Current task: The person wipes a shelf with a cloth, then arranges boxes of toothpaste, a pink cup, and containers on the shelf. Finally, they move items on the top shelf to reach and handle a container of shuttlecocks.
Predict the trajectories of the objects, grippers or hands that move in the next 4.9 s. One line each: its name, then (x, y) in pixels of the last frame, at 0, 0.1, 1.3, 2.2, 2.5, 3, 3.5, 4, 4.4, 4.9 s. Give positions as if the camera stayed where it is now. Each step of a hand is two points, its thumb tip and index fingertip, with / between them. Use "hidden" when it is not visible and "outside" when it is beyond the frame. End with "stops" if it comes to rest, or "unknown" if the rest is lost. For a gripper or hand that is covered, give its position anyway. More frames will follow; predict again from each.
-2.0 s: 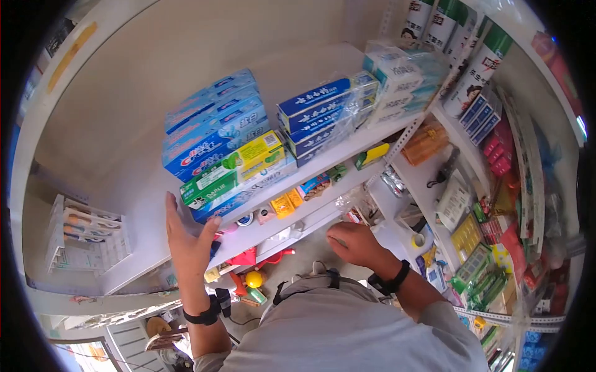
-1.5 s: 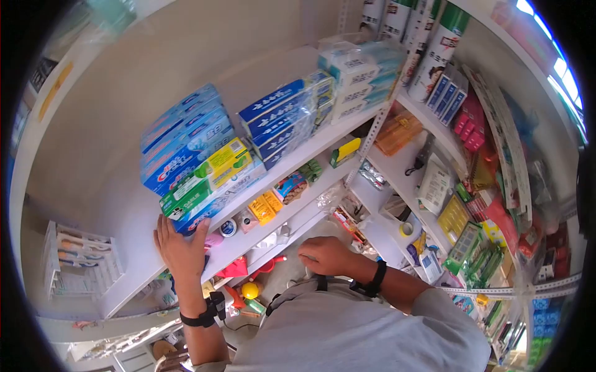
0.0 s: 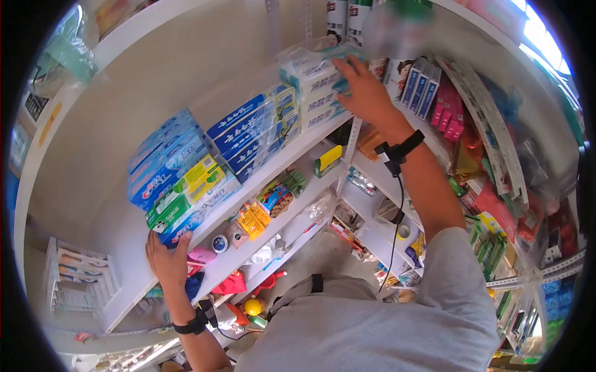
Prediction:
right hand: (342, 96)/(338, 61) (341, 93)/(338, 59) (284, 224)/(282, 220) (279, 220)/(274, 211) (272, 202)/(262, 184) (272, 198)/(261, 176) (271, 199)/(258, 178) (273, 200)/(260, 178) (270, 200)/(258, 181) (292, 186)/(292, 180)

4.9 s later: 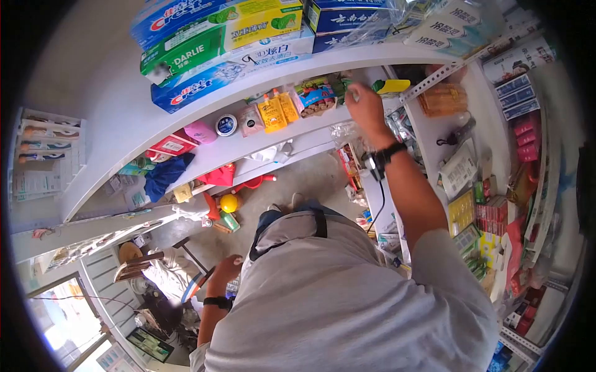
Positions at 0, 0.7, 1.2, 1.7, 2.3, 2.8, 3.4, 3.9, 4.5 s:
pink cup in plastic wrap: hidden hidden hidden hidden hidden (285, 135) (61, 154) (68, 150) (68, 150)
peach toothbrush case with bear print: hidden hidden hidden (371, 151) (393, 212) (365, 164) (259, 179) (276, 170) (178, 175)
gray toothbrush case with white label: hidden hidden hidden (358, 154) (383, 210) (352, 181) (248, 209) (256, 197) (150, 224)
left hand: (244, 263)/(240, 258) (238, 288)/(236, 286) (232, 277)/(230, 277) (294, 107)/(286, 92) (337, 68)/(329, 53) (286, 158)/(262, 111) (58, 163)/(41, 153) (41, 177)/(22, 172) (168, 237)/(164, 204)
right hand: (347, 93)/(350, 86) (313, 62)/(326, 44) (334, 58)/(344, 43) (359, 190)/(376, 155) (370, 243)/(408, 218) (354, 229)/(386, 180) (287, 237)/(267, 169) (293, 237)/(286, 159) (190, 265)/(171, 162)

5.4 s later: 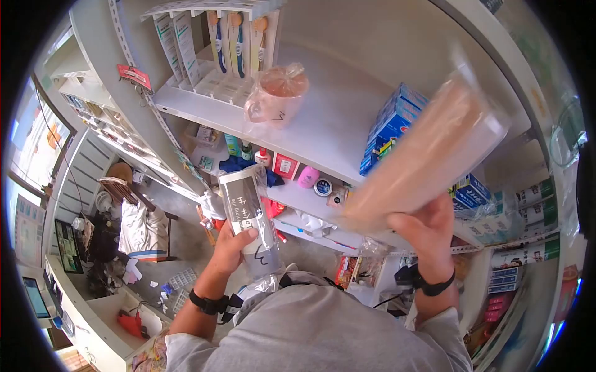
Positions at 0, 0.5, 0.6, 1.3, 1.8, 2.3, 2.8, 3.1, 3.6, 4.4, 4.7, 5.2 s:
peach toothbrush case with bear print: (426, 153) (339, 133) (337, 123) (335, 127) (335, 127) (335, 127) (335, 127) (335, 127) (335, 127) (335, 127) (344, 129) (331, 161)
gray toothbrush case with white label: (251, 223) (245, 229) (241, 232) (253, 221) (306, 203) (324, 171) (333, 224) (317, 197) (314, 118) stops
left hand: (254, 233)/(258, 211) (252, 239)/(257, 219) (248, 241)/(254, 221) (248, 227)/(260, 211) (275, 186)/(307, 185) (270, 180)/(288, 167) (276, 229)/(273, 171) (260, 230)/(249, 178) (305, 159)/(280, 149) (330, 173)/(329, 147) (332, 167)/(338, 158) (311, 201)/(307, 207)
right hand: (389, 219)/(400, 169) (367, 110)/(344, 100) (358, 103)/(337, 94) (331, 257)/(336, 245) (315, 267)/(324, 222) (335, 239)/(337, 200) (381, 262)/(370, 217) (396, 240)/(406, 195) (371, 261)/(370, 242) (360, 262)/(360, 246) (358, 263)/(357, 248) (356, 218)/(341, 210)

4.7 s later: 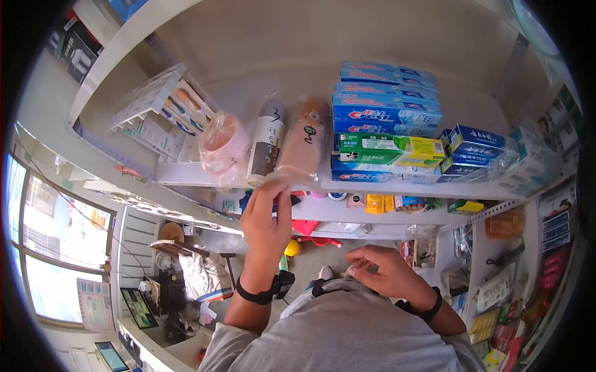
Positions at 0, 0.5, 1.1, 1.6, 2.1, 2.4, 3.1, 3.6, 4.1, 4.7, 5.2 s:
peach toothbrush case with bear print: (304, 140) (306, 176) (298, 181) (299, 167) (321, 231) (312, 259) (307, 155) (312, 145) stops
left hand: (282, 193)/(283, 184) (282, 228)/(282, 233) (309, 256)/(278, 209) (281, 227)/(298, 191) (254, 265)/(286, 229) (247, 261)/(282, 236) (244, 248)/(256, 236) (210, 190)/(199, 180) (236, 174)/(226, 172) (208, 155)/(232, 119) (213, 156)/(214, 117)
right hand: (351, 274)/(349, 258) (337, 228)/(328, 221) (298, 236)/(306, 206) (325, 239)/(326, 211) (355, 258)/(353, 225) (349, 251)/(333, 230) (307, 194)/(301, 190) (322, 209)/(316, 213) (354, 235)/(349, 239) (352, 242)/(348, 248) (355, 247)/(351, 252)

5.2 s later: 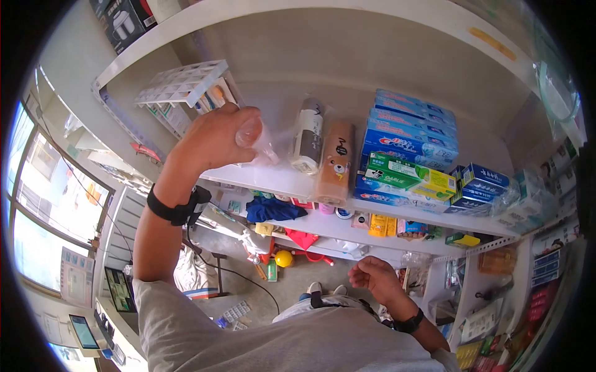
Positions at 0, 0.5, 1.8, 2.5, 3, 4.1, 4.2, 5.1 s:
pink cup in plastic wrap: (258, 141) (255, 131) (265, 136) (267, 132) (264, 136) (267, 131) stops
gray toothbrush case with white label: (308, 137) (308, 137) (308, 137) (307, 148) (301, 156) stops
left hand: (246, 154)/(254, 116) (251, 129)/(225, 109) (285, 158)/(267, 130) (307, 194)/(311, 181) (271, 151)/(238, 124) (246, 167)/(243, 165) (248, 165)/(244, 163) (243, 158)/(238, 157)
right hand: (362, 263)/(357, 268) (361, 264)/(355, 268) (363, 266)/(357, 270) (339, 258)/(338, 241) (327, 259)/(326, 240) (343, 274)/(341, 261) stops

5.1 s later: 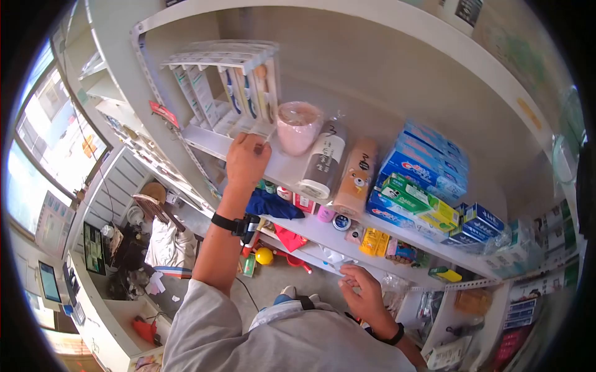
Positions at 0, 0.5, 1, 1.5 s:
left hand: (266, 147)/(261, 144) (318, 205)/(326, 193) (320, 241)/(325, 232) (248, 298)/(241, 297)
right hand: (341, 283)/(342, 271) (347, 271)/(351, 257) (336, 271)/(339, 259) (374, 358)/(376, 361)

